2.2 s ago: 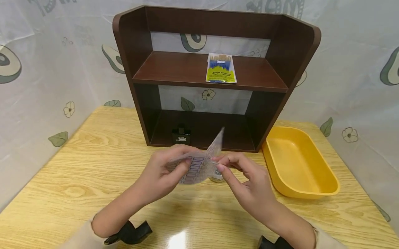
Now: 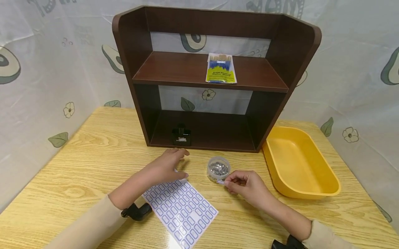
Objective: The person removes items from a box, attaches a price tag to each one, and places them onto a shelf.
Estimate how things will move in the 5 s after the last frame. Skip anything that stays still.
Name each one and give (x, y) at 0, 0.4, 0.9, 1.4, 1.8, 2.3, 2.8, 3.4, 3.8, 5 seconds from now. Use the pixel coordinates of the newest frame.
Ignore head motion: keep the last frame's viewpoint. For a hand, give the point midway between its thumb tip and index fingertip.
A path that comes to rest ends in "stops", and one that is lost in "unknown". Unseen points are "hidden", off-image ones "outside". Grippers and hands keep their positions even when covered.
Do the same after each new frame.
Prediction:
left hand: (192, 165) (216, 167) (222, 167) (222, 167) (222, 167) (223, 168) (222, 168) (222, 169) (220, 170) (160, 114)
right hand: (229, 185) (228, 184) (228, 184) (227, 183) (230, 181) (228, 172) (228, 171) (227, 170) (225, 168) (223, 171)

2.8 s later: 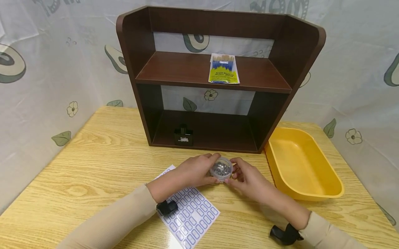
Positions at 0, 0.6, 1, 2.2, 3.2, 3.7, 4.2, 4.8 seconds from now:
round clear container of metal pins: (222, 169) (221, 170) (221, 170) (220, 171) (223, 163) (230, 141) (232, 137) (232, 137)
left hand: (224, 168) (224, 170) (222, 170) (163, 114) (148, 100) stops
right hand: (230, 171) (229, 171) (227, 169) (225, 172) (229, 164) (237, 143) (237, 137) (237, 137)

